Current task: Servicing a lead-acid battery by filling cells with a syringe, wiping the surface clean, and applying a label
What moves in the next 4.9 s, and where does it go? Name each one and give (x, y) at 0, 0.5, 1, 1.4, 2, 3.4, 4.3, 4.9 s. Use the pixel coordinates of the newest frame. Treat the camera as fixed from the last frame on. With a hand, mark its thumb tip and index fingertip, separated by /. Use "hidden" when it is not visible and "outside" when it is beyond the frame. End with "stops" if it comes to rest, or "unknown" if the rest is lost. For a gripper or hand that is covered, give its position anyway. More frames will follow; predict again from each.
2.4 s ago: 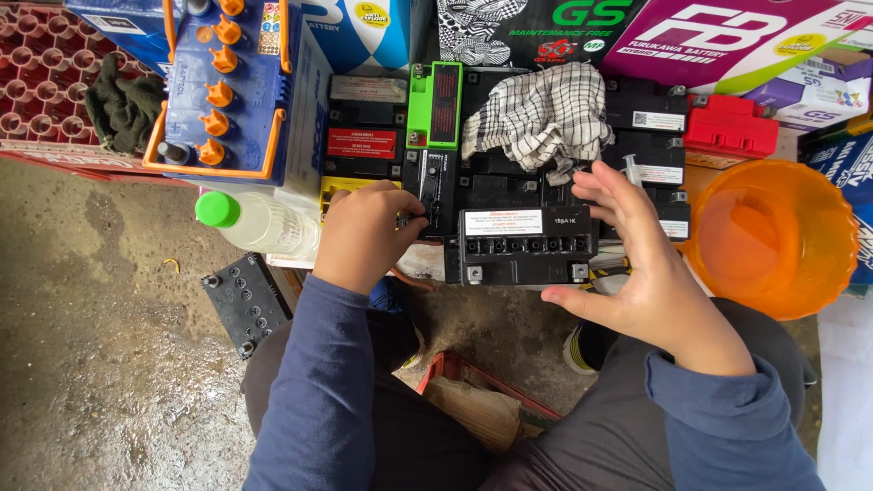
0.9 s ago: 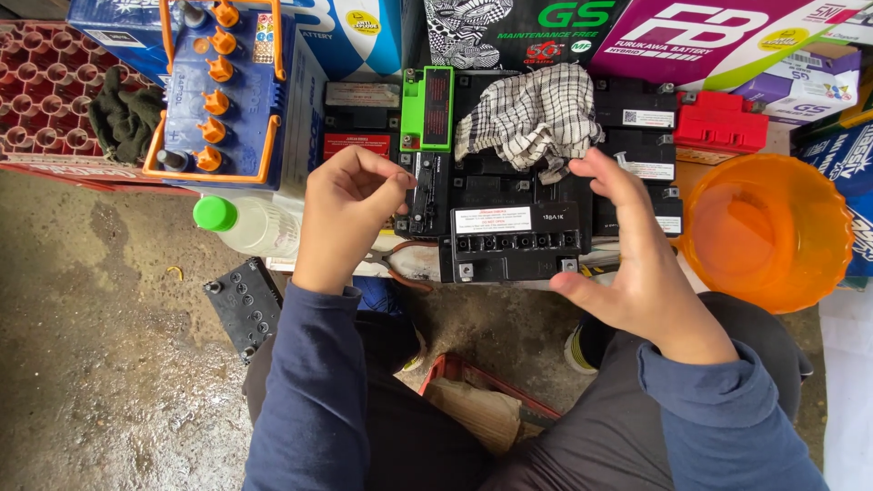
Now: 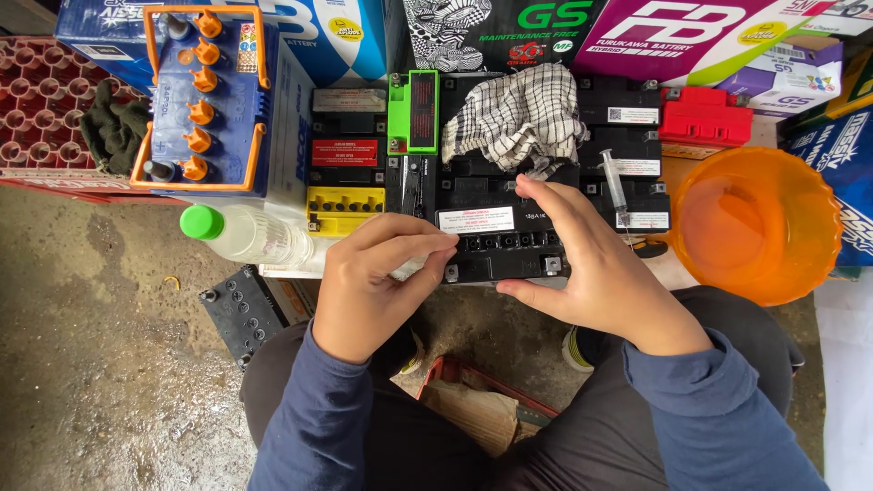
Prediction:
small black rubber cap: (456, 245) (453, 245) (450, 248) (448, 248) (448, 245) (444, 249) (433, 240) (447, 246)
left hand: (442, 260)/(449, 240) (439, 261)/(447, 237) (437, 260)/(443, 241) (438, 261)/(438, 244) (435, 259)/(438, 243) (435, 267)/(440, 243) (422, 253)/(423, 241) (438, 264)/(439, 240)

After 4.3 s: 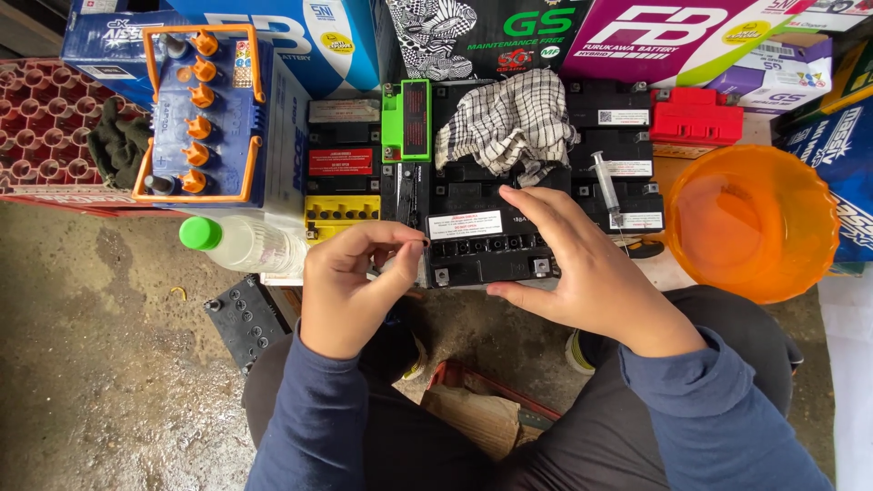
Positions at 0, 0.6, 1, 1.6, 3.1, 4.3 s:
small black rubber cap: (426, 243) (440, 248) (443, 248) (446, 247) hidden hidden
left hand: (415, 256)/(416, 244) (431, 266)/(431, 242) (435, 267)/(437, 244) (437, 263)/(435, 250) (428, 285)/(443, 246) (432, 254)/(430, 240)

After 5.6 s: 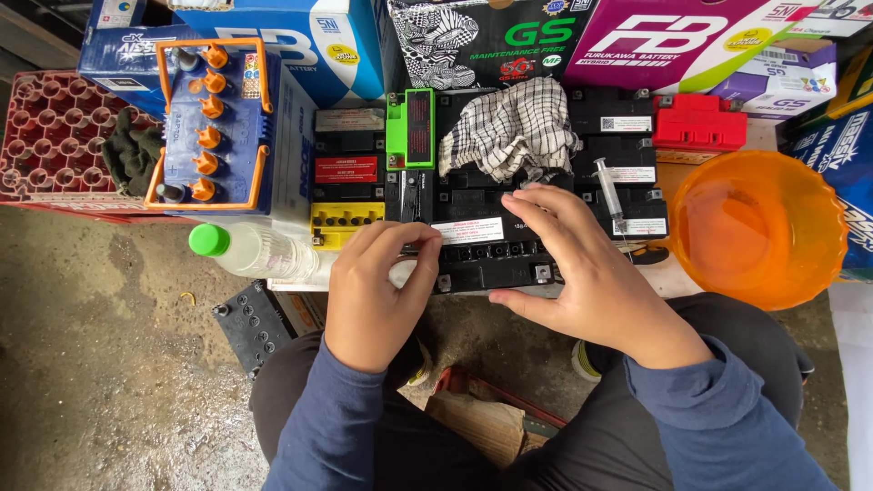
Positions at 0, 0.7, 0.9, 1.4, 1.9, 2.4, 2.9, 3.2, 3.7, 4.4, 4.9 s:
clear plastic syringe: (610, 192) (610, 192) (610, 192) (610, 192) (610, 192) (610, 192) (610, 192) (610, 192) (605, 187) (600, 180) (593, 203)
left hand: (432, 252)/(429, 235) (415, 269)/(424, 243) (420, 271)/(427, 247) (419, 275)/(428, 247) (414, 273)/(427, 245) (416, 277)/(429, 246) (418, 275)/(428, 248) (418, 274)/(428, 249) (426, 286)/(444, 250) (444, 267)/(445, 252) (441, 260)/(441, 254)
right hand: (495, 297)/(505, 199) (457, 288)/(450, 243) (453, 284)/(446, 246) (455, 279)/(446, 254) (464, 268)/(446, 240) (462, 268)/(453, 254) (461, 268)/(455, 255) (461, 270)/(457, 258) (547, 231)/(548, 206) (602, 193)/(609, 174) (610, 205)/(583, 201)

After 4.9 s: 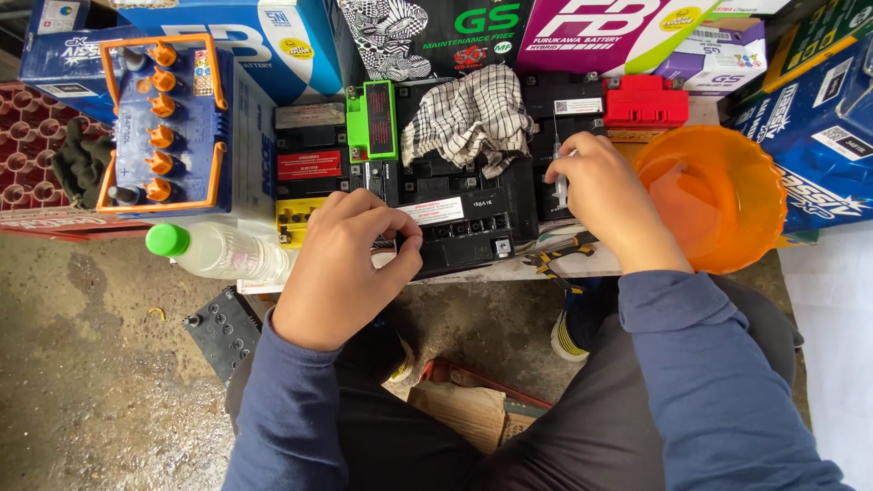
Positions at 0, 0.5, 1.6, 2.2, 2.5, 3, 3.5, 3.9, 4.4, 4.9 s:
clear plastic syringe: (561, 185) (544, 177) stops
small black rubber cap: hidden hidden hidden hidden hidden hidden hidden hidden (367, 189) (422, 231)
left hand: (410, 247)/(409, 241) (400, 243)/(401, 240) (404, 240)/(393, 206) (398, 238)/(390, 192) (393, 240)/(388, 190) (347, 226)/(346, 187) (365, 211)/(363, 194) (376, 200)/(378, 192) (365, 203)/(364, 185) (417, 254)/(421, 221)
right hand: (577, 187)/(551, 184) (564, 159)/(543, 135) (497, 196)/(476, 178) (461, 233)/(444, 216) (427, 251)/(406, 226) (423, 254)/(400, 231) (426, 250)/(406, 232) (432, 248)/(417, 202) (474, 217)/(467, 177) (465, 231)/(453, 198)

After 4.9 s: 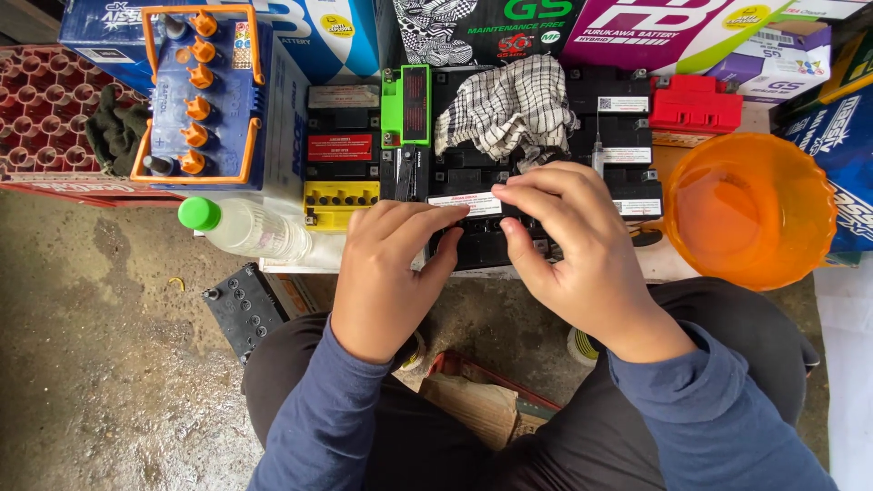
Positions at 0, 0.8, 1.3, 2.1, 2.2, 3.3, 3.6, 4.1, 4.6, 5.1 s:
left hand: (454, 244)/(462, 210) (443, 246)/(451, 215) (442, 247)/(447, 225) (458, 247)/(459, 228) (461, 243)/(458, 226) (456, 233)/(452, 208) (452, 237)/(454, 216) (461, 240)/(457, 224) (460, 244)/(459, 221) (429, 254)/(442, 223)
right hand: (508, 224)/(499, 189) (493, 238)/(472, 218) (494, 245)/(466, 227) (504, 238)/(483, 228) (504, 237)/(482, 228) (475, 229)/(471, 216) (476, 229)/(478, 220) (488, 237)/(479, 225) (489, 242)/(474, 220) (490, 245)/(470, 223)

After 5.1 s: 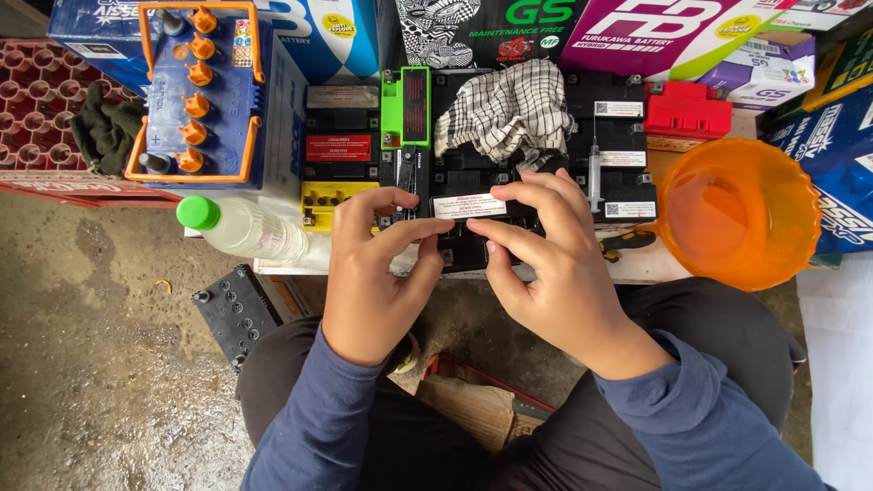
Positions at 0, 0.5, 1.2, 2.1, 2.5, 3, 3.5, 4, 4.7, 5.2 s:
small black rubber cap: hidden hidden hidden hidden hidden hidden hidden (433, 210) (485, 225) (457, 219)
left hand: (433, 254)/(446, 223) (447, 259)/(460, 229) (448, 268)/(460, 227) (394, 221)/(396, 201) (411, 220)/(410, 207) (410, 216)/(404, 212) (408, 215)/(404, 213) (434, 224)/(427, 211) (474, 245)/(472, 225) (453, 235)/(455, 214)
right hand: (493, 246)/(474, 224) (493, 250)/(470, 223) (492, 253)/(468, 230) (492, 251)/(470, 224) (496, 247)/(477, 210) (517, 234)/(511, 193) (542, 219)/(539, 179) (508, 232)/(511, 208) (505, 231)/(502, 225) (498, 237)/(486, 221)

